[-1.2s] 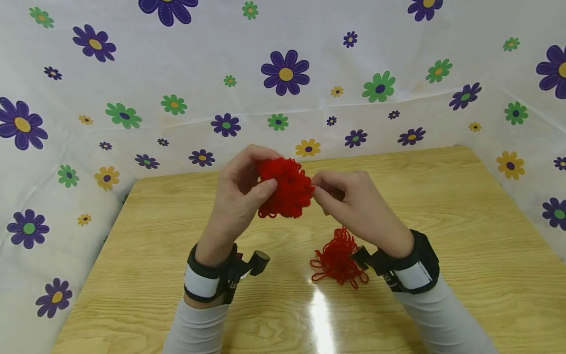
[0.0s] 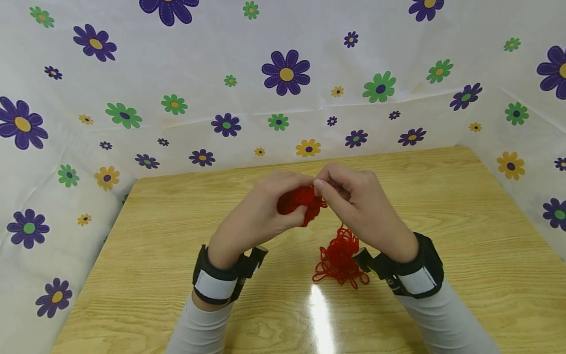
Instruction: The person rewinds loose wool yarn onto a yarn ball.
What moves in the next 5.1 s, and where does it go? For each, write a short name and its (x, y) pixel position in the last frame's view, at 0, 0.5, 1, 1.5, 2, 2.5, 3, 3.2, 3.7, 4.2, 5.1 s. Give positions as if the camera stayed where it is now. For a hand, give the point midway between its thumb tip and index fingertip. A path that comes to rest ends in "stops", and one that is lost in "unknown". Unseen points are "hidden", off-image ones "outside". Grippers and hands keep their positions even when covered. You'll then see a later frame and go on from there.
red yarn ball: (299, 201) (292, 188) (283, 176) (264, 159) (288, 175) (296, 190) (311, 191) (308, 194) (305, 210) (288, 186) (268, 156)
tangle of loose red yarn: (341, 259) (341, 259) (341, 259) (338, 264) (338, 260) (336, 248) (336, 248) (336, 247) (340, 248) (336, 252) (336, 252)
left hand: (302, 196) (294, 180) (278, 161) (245, 147) (269, 156) (286, 166) (304, 181) (302, 189) (301, 199) (284, 184) (256, 151)
right hand: (305, 190) (300, 192) (295, 196) (281, 208) (291, 202) (301, 187) (309, 179) (309, 183) (311, 182) (302, 188) (291, 199)

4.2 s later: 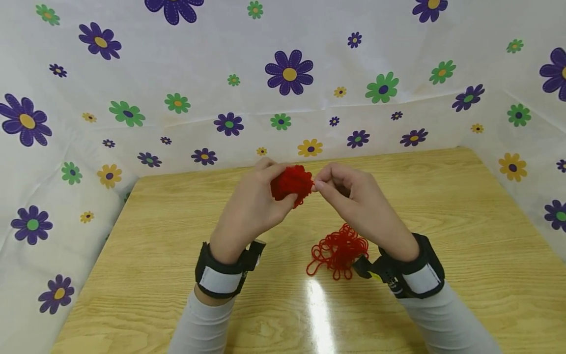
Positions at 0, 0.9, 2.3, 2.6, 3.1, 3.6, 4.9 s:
red yarn ball: (291, 185) (272, 155) (294, 206) (287, 193) (286, 167) (286, 163) (302, 208)
left hand: (286, 183) (260, 150) (291, 204) (283, 194) (275, 167) (270, 163) (295, 202)
right hand: (305, 188) (294, 198) (310, 183) (307, 186) (292, 200) (289, 204) (308, 184)

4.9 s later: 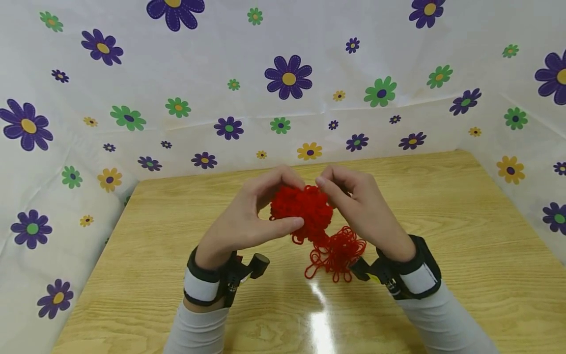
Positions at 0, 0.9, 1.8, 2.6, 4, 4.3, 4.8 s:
red yarn ball: (302, 210) (291, 190) (290, 181) (291, 188) (285, 180) (278, 173) (288, 185)
left hand: (295, 205) (286, 189) (276, 182) (274, 180) (278, 172) (268, 162) (274, 169)
right hand: (308, 187) (302, 194) (295, 209) (299, 207) (293, 212) (286, 217) (293, 211)

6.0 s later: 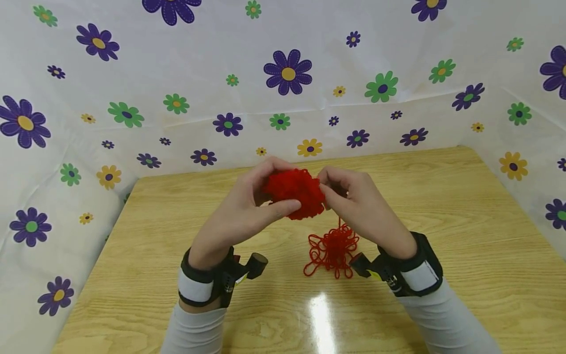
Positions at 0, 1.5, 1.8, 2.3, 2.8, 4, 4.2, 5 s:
red yarn ball: (294, 194) (281, 168) (284, 171) (297, 185) (299, 197) (299, 199) (295, 186) (287, 174)
left hand: (290, 188) (271, 156) (269, 159) (284, 171) (292, 183) (302, 185) (294, 171) (264, 161)
right hand: (306, 189) (288, 211) (286, 212) (295, 204) (299, 194) (306, 192) (302, 195) (296, 202)

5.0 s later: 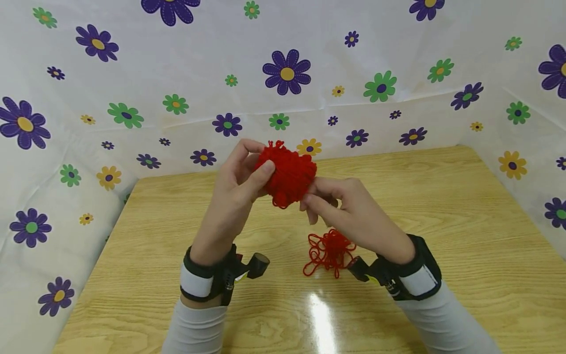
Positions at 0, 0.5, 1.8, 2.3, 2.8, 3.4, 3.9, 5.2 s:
red yarn ball: (286, 174) (292, 193) (273, 164) (283, 172) (299, 209) (303, 219) (300, 206) (276, 172)
left hand: (263, 160) (278, 171) (260, 161) (277, 170) (295, 208) (290, 216) (285, 204) (269, 168)
right hand: (295, 202) (308, 189) (290, 204) (298, 206) (316, 189) (310, 189) (309, 190) (292, 204)

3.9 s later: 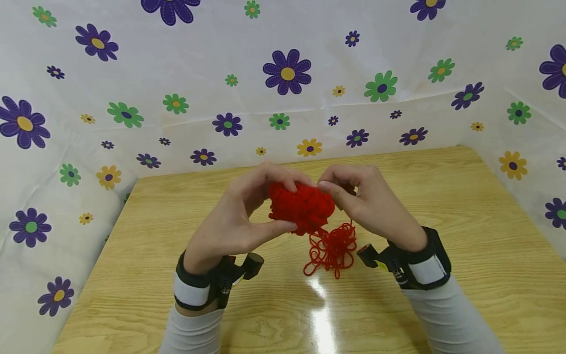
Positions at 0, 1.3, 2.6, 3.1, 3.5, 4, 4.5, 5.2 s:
red yarn ball: (301, 206) (277, 172) (296, 214) (293, 210) (295, 212) (293, 202) (276, 181) (276, 186)
left hand: (286, 205) (269, 168) (287, 202) (284, 201) (288, 205) (287, 195) (265, 170) (260, 172)
right hand: (309, 190) (292, 204) (298, 198) (305, 192) (305, 191) (309, 185) (298, 200) (287, 217)

